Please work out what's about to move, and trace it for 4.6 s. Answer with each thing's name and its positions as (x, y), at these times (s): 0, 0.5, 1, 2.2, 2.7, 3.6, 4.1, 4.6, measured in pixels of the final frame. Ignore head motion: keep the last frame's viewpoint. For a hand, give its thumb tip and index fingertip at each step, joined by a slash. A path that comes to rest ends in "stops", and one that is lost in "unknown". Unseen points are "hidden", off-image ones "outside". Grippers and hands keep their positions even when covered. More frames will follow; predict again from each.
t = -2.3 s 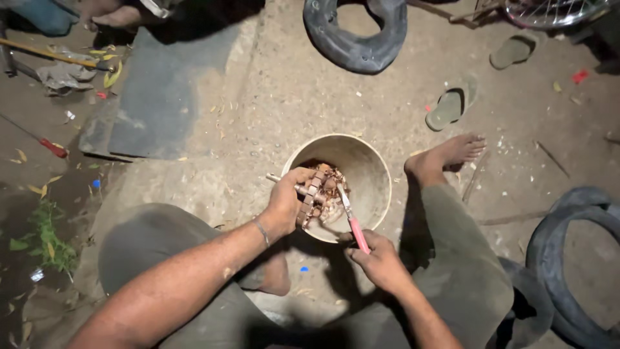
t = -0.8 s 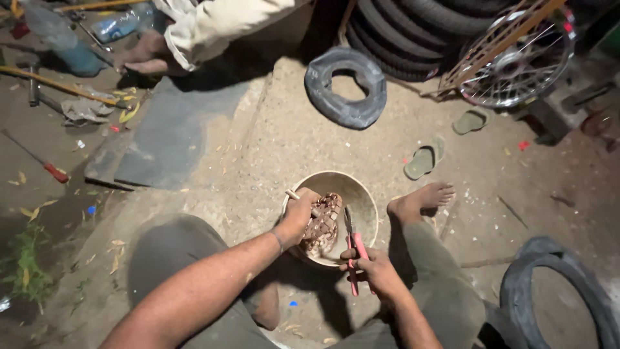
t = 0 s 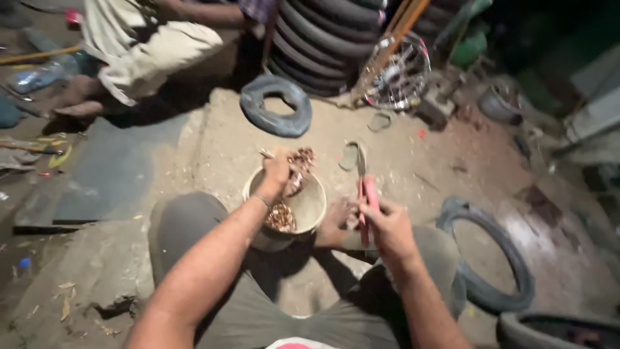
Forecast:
copper-wound motor stator with shaft: (295, 170) (272, 186) (277, 197) (272, 207) (278, 184) (271, 184) (272, 177) (273, 187)
pink-handled pliers: (366, 192) (342, 157) (352, 150) (323, 178) (327, 178) (299, 199) (302, 205) (306, 202)
left hand: (288, 145)/(297, 152) (262, 167)/(268, 174) (270, 173)/(272, 181) (265, 189)/(263, 196) (273, 168)/(279, 173) (264, 172)/(274, 171) (268, 167)/(275, 161) (266, 172)/(262, 178)
right hand: (364, 208)/(358, 207) (335, 173)/(327, 184) (338, 170)/(338, 160) (322, 189)/(319, 201) (325, 189)/(323, 198) (305, 217)/(298, 210) (306, 223)/(304, 211) (318, 217)/(322, 203)

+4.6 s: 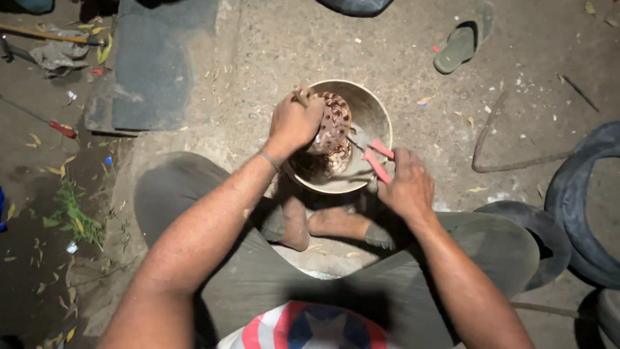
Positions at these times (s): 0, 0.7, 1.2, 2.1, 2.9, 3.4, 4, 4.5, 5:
copper-wound motor stator with shaft: (325, 123) (320, 115) (321, 115) (320, 115) (320, 123) (321, 123) (329, 118) (337, 113) (343, 95)
pink-handled pliers: (370, 151) (354, 163) (367, 155) (339, 162) (409, 135) (395, 120) (399, 120) (401, 125) (404, 115)
left hand: (315, 102)/(311, 106) (307, 93)/(307, 67) (310, 97)/(314, 83) (309, 89)/(305, 90) (305, 101)/(309, 98) (309, 101)/(309, 99) (320, 96)/(315, 95) (331, 89)/(318, 87) (333, 69)/(329, 78)
right hand: (382, 176)/(393, 157) (351, 200)/(353, 195) (361, 182)/(356, 181) (340, 186)/(332, 176) (391, 157)/(395, 150) (390, 146)/(390, 157) (396, 143)/(396, 157) (400, 144)/(401, 156) (393, 124)/(399, 134)

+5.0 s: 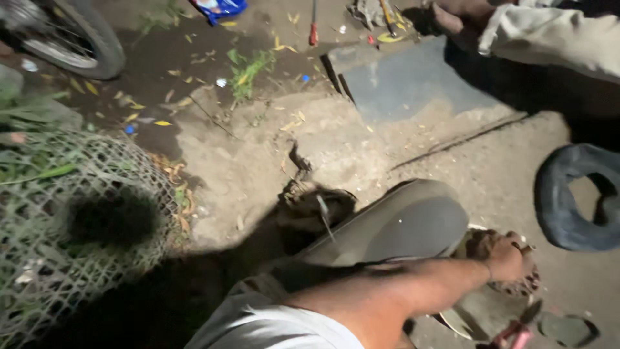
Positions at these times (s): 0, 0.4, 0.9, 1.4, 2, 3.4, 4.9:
copper-wound motor stator with shaft: (513, 270) (500, 272) (481, 263) (515, 273) (500, 263) (487, 265) (502, 287)
pink-handled pliers: (516, 330) outside (526, 345) (523, 340) (485, 317) (472, 316) (500, 333)
left hand: (537, 255)/(517, 250) (514, 247)/(494, 252) (495, 246)/(486, 248) (524, 254)/(536, 260) (520, 250)/(520, 263) (513, 252)/(506, 260) (519, 278)/(529, 306)
right hand: (501, 324)/(492, 331) outside (500, 343)/(479, 338) (498, 340)/(480, 336) (464, 332)/(463, 315) (462, 327)/(474, 332) outside

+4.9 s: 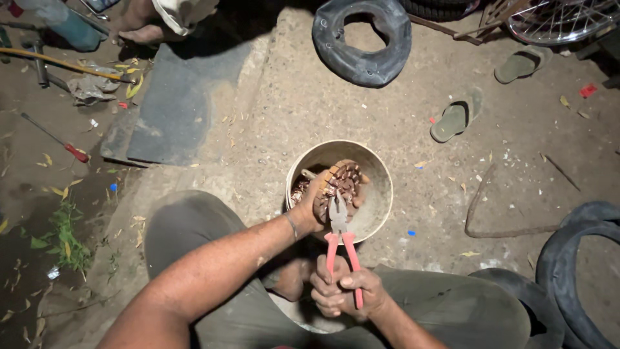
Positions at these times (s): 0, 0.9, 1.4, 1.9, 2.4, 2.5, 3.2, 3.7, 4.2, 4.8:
pink-handled pliers: (341, 238) (342, 235) (355, 230) (345, 232) (341, 232) (340, 232) (352, 228) (352, 227) (354, 231) (356, 224)
left hand: (339, 171)/(361, 181) (319, 165)/(327, 158) (329, 169)/(352, 177) (325, 171)/(345, 175) (329, 169)/(341, 170) (328, 168)/(340, 172) (333, 166)/(345, 169) (331, 171)/(341, 175) (329, 172)/(336, 178) (327, 156)/(336, 155)
right hand: (348, 283)/(335, 280) (330, 265)/(326, 253) (347, 270)/(332, 257) (346, 277)/(314, 242) (340, 276)/(320, 249) (338, 274)/(323, 249) (350, 266)/(346, 240) (350, 262)/(347, 231) (348, 265)/(343, 243) (346, 248)/(354, 227)

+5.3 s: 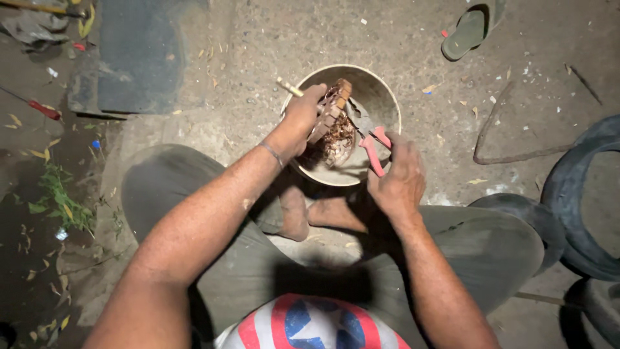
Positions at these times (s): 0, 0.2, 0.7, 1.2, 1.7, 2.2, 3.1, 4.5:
copper-wound motor stator with shaft: (328, 111) (322, 110) (324, 111) (326, 112) (327, 103) (338, 115) (315, 107) (322, 112)
pink-handled pliers: (370, 137) (366, 139) (369, 138) (369, 146) (353, 163) (359, 154) (364, 155) (355, 154)
left hand: (324, 85)/(335, 101) (319, 89)/(331, 105) (320, 89)/(332, 108) (318, 87)/(317, 91) (320, 82)/(316, 59) (332, 95)/(335, 70) (312, 88)/(332, 93) (316, 91)/(333, 89)
right hand: (376, 167)/(389, 134) (366, 163)/(380, 156) (367, 171)/(369, 144) (372, 173)/(378, 151) (350, 181)/(347, 183) (360, 163)/(353, 166) (358, 191)/(348, 175) (353, 192)/(344, 171)

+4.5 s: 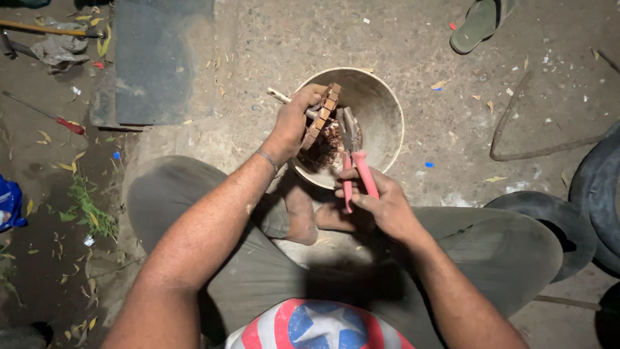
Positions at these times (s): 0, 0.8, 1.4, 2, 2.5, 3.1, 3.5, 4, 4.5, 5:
copper-wound motor stator with shaft: (321, 116) (321, 122) (323, 116) (340, 128) (325, 125) (330, 146) (325, 138) (323, 124) stops
pink-handled pliers: (354, 158) (362, 161) (358, 160) (377, 142) (349, 166) (345, 188) (358, 178) (357, 162) (353, 168) (337, 172)
left hand: (314, 96)/(331, 93) (325, 101)/(339, 99) (326, 91)/(337, 93) (326, 107)/(337, 116) (315, 102)/(333, 100) (344, 122)/(360, 134) (331, 109)/(353, 124) (326, 101)/(348, 110) (323, 102)/(348, 109) (320, 101)/(342, 105)
right hand: (353, 197)/(344, 176) (364, 190)/(362, 171) (349, 186)/(353, 168) (376, 161)/(391, 151) (332, 200)/(337, 198) (348, 230)/(339, 228) (353, 223)/(333, 210) (355, 207)/(322, 184) (357, 215)/(317, 181) (342, 217)/(310, 182)

